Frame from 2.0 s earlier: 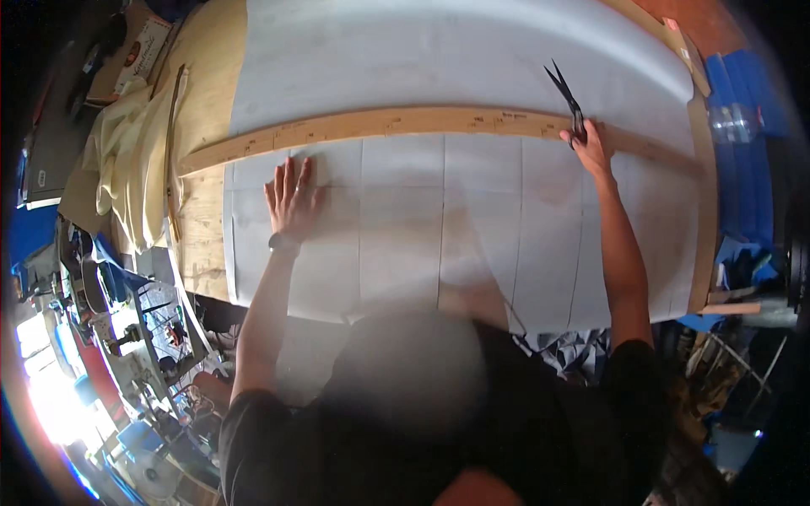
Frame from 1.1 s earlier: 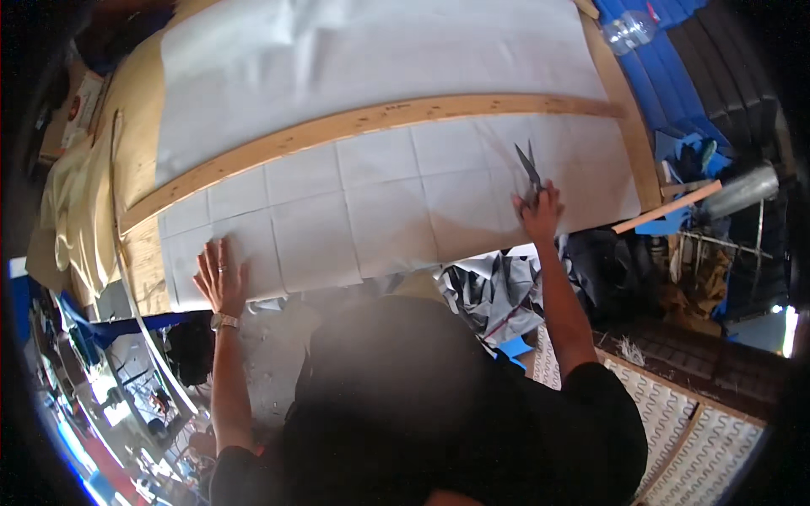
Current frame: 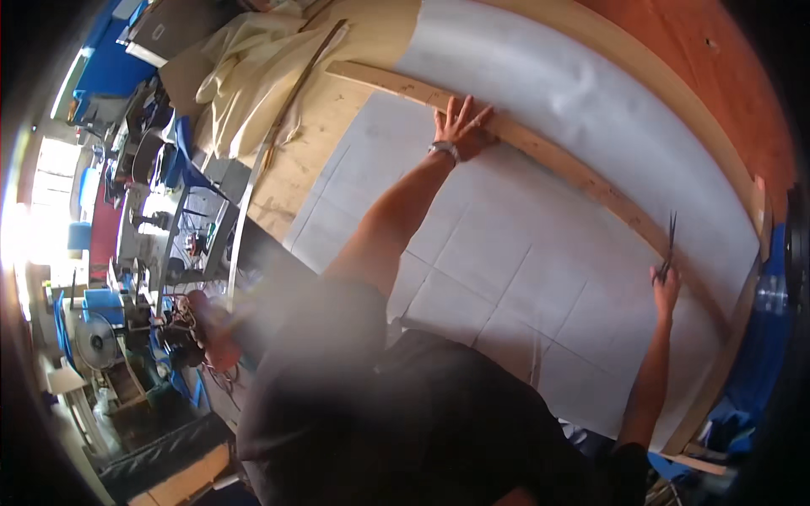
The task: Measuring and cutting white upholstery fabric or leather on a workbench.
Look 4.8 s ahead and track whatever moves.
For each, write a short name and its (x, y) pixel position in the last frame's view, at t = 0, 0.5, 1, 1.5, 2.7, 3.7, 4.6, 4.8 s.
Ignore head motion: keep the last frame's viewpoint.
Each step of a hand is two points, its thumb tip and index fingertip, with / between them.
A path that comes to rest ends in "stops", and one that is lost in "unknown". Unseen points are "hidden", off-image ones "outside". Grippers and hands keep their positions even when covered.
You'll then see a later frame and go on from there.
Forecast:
black scissors: (668, 254) (633, 364) (557, 441) (509, 475) (687, 438) (688, 416) stops
left hand: (491, 141)/(487, 109) (453, 168)/(450, 137) (578, 352)/(598, 331) (591, 365)/(610, 347) (642, 396)/(651, 383) (640, 399)/(646, 384) stops
right hand: (649, 265)/(661, 265) (604, 372)/(613, 379) (413, 472)/(412, 474) (503, 474)/(497, 476) (687, 449)/(686, 447) (693, 426)/(689, 423) stops

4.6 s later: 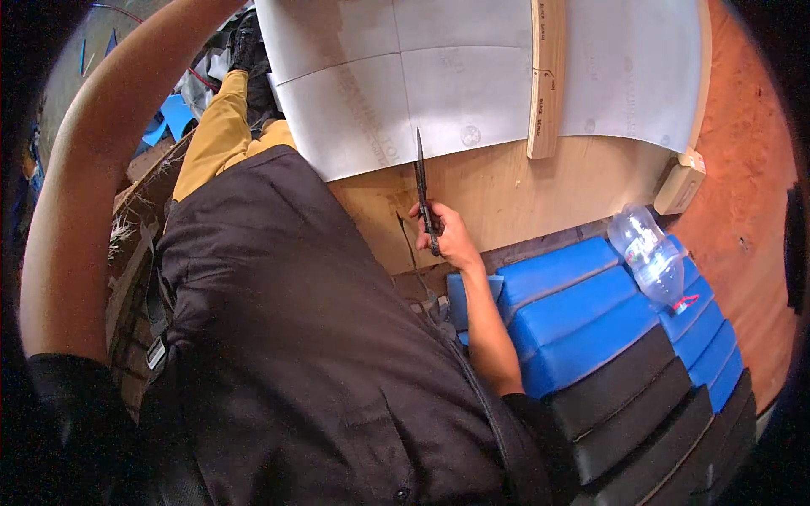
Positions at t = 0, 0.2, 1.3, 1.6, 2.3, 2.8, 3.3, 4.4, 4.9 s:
black scissors: (424, 197) (423, 197) (421, 167) (421, 154) (416, 122) (414, 105) (411, 81) (400, 18) outside
right hand: (416, 234)/(415, 216) (416, 230)/(415, 217) (408, 212)/(415, 193) (408, 201)/(411, 179) (401, 163)/(418, 158) (400, 144)/(409, 136) (396, 119)/(406, 117) (379, 52)/(394, 58) (370, 27)/(390, 36)

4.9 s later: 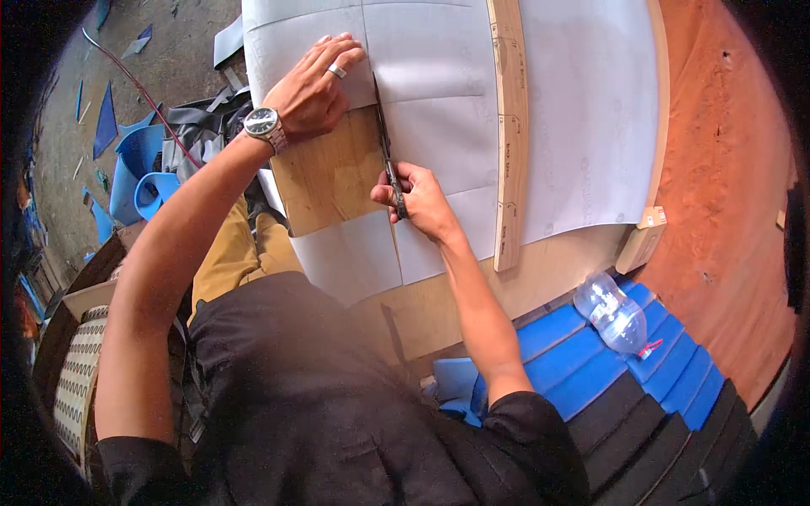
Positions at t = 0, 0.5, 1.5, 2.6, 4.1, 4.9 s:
black scissors: (387, 154) (384, 123) (375, 64) (370, 21) outside (361, 229)
white fabric piece: (348, 257) (348, 257) (348, 257) (348, 257) (348, 257) (316, 239)
white fabric piece: hidden hidden (297, 53) (295, 80) (296, 90) (243, 95)
left hand: (328, 85)/(365, 51) (326, 85)/(355, 50) (328, 92)/(357, 53) (321, 35)/outside (319, 34)/outside (243, 124)/(240, 108)
right hand: (369, 193)/(382, 191) (362, 157)/(382, 164) (357, 85)/(368, 96) (358, 41)/(362, 53) (363, 14)/(377, 24) (333, 244)/(360, 245)

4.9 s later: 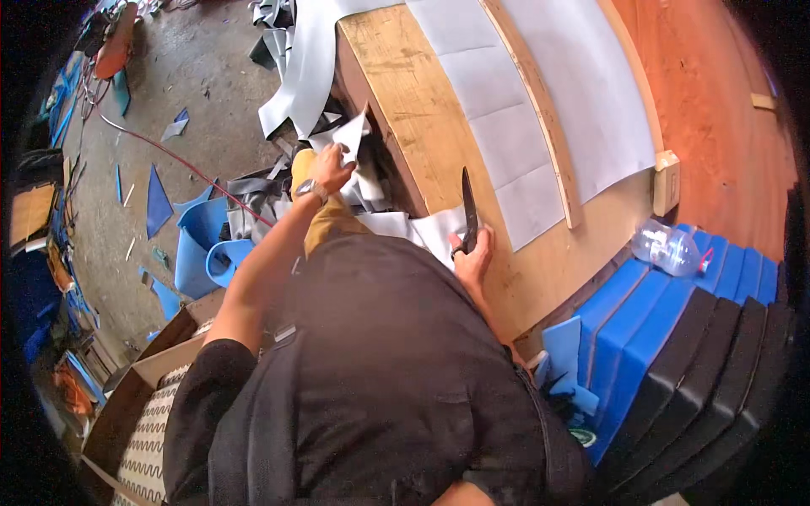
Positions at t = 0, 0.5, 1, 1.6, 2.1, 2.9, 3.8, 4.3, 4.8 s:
black scissors: (470, 218) (470, 109) (433, 60) (420, 34) (410, 16) outside outside outside outside
left hand: (352, 158)/(345, 146) (328, 15)/(324, 1) (350, 1)/outside outside outside (350, 2)/outside (350, 8)/outside stops
right hand: (450, 236)/(471, 231) (454, 131)/(458, 128) (440, 78)/(435, 74) (422, 48)/(420, 45) (409, 27)/(412, 27) outside/(395, 3) outside (424, 1)/(424, 4) outside

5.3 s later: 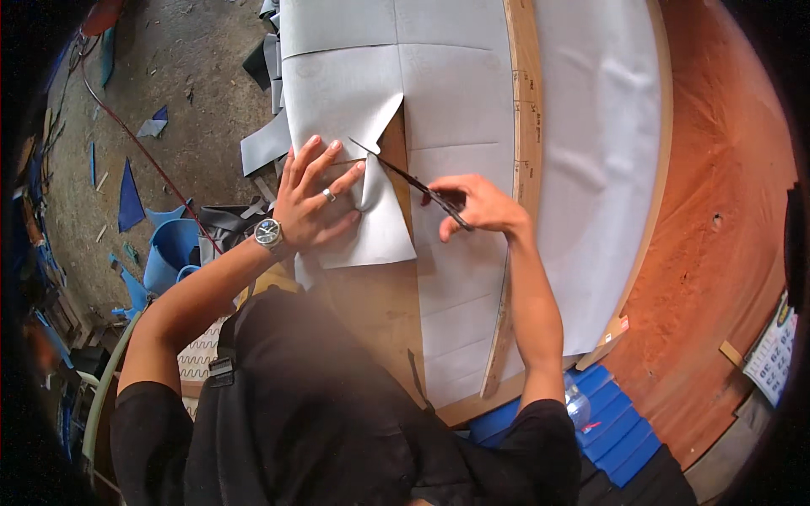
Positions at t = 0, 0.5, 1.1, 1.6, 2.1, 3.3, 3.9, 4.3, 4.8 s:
black scissors: (415, 185) (421, 174) (459, 221) (423, 161) (417, 157) (411, 137) (408, 102) (404, 85) (403, 61)
white fabric piece: (367, 221) (361, 216) (352, 218) (350, 217) hidden hidden hidden hidden hidden
left hand: (350, 214)/(363, 171) (352, 215)/(365, 170) (357, 214)/(367, 166) (358, 217)/(365, 163) (309, 231)/(355, 178) (308, 189)/(342, 140) (307, 191)/(345, 146) (315, 123)/(347, 106) (291, 33)/outside
right hand: (436, 240)/(437, 203) (447, 239)/(436, 200) (437, 249)/(446, 242) (416, 191)/(419, 191) (408, 193)/(409, 186) (394, 179)/(407, 164) (388, 139)/(402, 130) (382, 118)/(397, 117) (385, 89)/(400, 88)

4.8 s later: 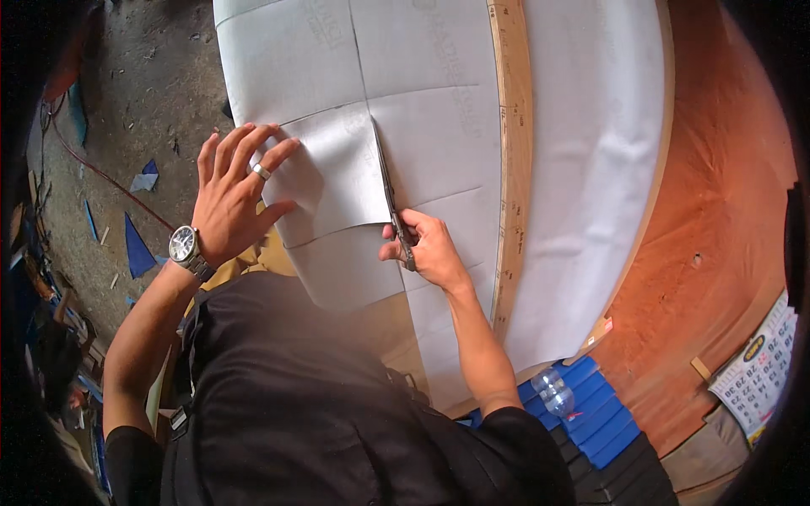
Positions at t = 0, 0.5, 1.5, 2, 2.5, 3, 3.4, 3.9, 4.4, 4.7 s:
black scissors: (392, 205) (388, 175) (373, 102) (368, 68) (361, 41) (372, 181) (336, 178) (353, 204) (373, 73) (364, 33)
white fabric piece: (327, 175) (327, 175) (323, 178) (320, 180) (324, 176) (322, 174) (310, 168) (297, 187) hidden hidden
left hand: (278, 205)/(293, 143) (279, 209)/(294, 145) (277, 216)/(290, 154) (278, 223)/(288, 156) (279, 222)/(289, 158) (285, 218)/(292, 151) (288, 213)/(295, 150) (274, 194)/(300, 142) (276, 82)/(295, 1) (272, 86)/(300, 8)
right hand: (380, 249)/(393, 236) (368, 226)/(403, 216) (355, 156)/(380, 144) (345, 107)/(368, 110) (332, 68)/(360, 82) (397, 198)/(355, 224) (337, 200)/(312, 200) (339, 245)/(335, 231) (365, 116)/(365, 110) (352, 71)/(351, 65)

